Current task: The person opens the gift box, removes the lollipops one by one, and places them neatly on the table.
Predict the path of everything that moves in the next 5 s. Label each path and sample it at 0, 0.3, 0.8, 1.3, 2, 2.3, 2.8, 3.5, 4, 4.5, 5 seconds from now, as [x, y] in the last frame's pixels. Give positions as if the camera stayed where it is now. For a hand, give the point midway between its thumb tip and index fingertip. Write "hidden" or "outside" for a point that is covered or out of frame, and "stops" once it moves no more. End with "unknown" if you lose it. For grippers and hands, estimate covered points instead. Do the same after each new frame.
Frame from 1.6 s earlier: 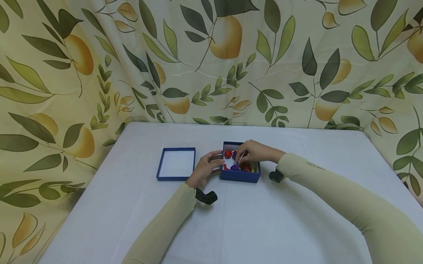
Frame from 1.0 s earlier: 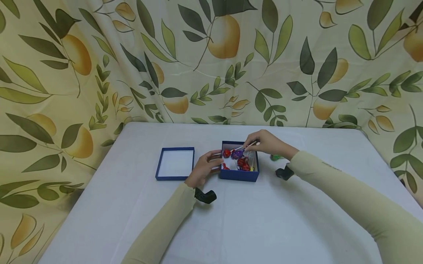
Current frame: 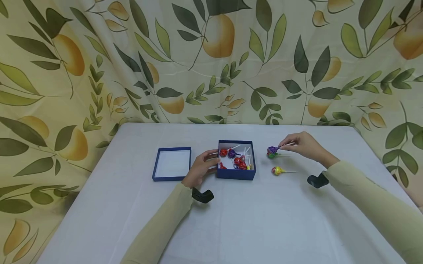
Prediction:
purple lollipop: [273, 150] [278, 157] [274, 162] stops
right hand: [287, 148] [291, 154] [289, 160] [289, 162] [290, 162] [291, 161] [292, 153] [260, 142] [248, 150] [248, 157] [249, 161]

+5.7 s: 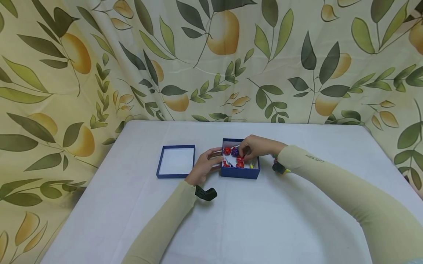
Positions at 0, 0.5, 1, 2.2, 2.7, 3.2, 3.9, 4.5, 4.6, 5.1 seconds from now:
red lollipop: [241, 165] [239, 165] [240, 166] [247, 144] [265, 142] [282, 159] [284, 175] [284, 178] stops
right hand: [250, 159] [247, 160] [248, 161] [261, 142] [280, 142] [296, 159] [299, 175] [298, 178] stops

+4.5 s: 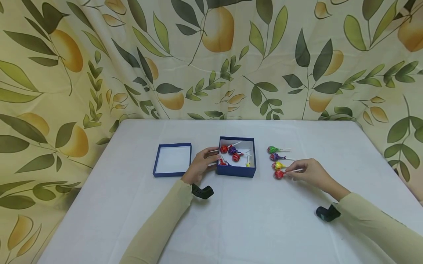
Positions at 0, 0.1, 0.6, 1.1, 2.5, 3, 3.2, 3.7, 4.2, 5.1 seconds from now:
right hand: [293, 174] [294, 174] [295, 176] [303, 176] [289, 142] [261, 141] [252, 144] [240, 159] [238, 165] [235, 163]

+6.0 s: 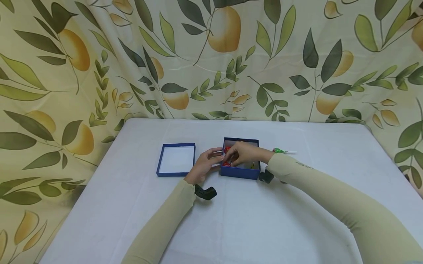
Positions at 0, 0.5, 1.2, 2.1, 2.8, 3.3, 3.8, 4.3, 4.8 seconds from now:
red lollipop: [227, 164] [229, 163] [232, 165] [231, 165] [230, 165] [229, 159] [240, 146] [269, 140] [281, 139]
right hand: [235, 164] [235, 159] [236, 161] [238, 166] [238, 161] [243, 152] [257, 143] [287, 139] [297, 139]

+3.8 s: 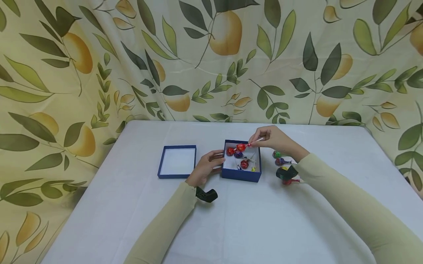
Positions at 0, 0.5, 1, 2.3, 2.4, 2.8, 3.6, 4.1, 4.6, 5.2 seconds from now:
red lollipop: [241, 147] [270, 142] [282, 141] [278, 147] stops
right hand: [258, 144] [288, 141] [297, 141] [294, 146] [294, 146] [297, 146] [296, 148] [299, 148] [303, 144] [295, 138]

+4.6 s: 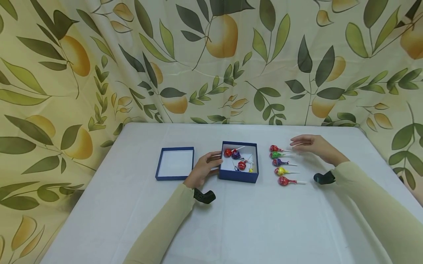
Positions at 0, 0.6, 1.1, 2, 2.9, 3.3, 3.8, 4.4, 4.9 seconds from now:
right hand: [299, 144] [291, 139] [262, 147] [244, 161] [242, 168] [239, 166] stops

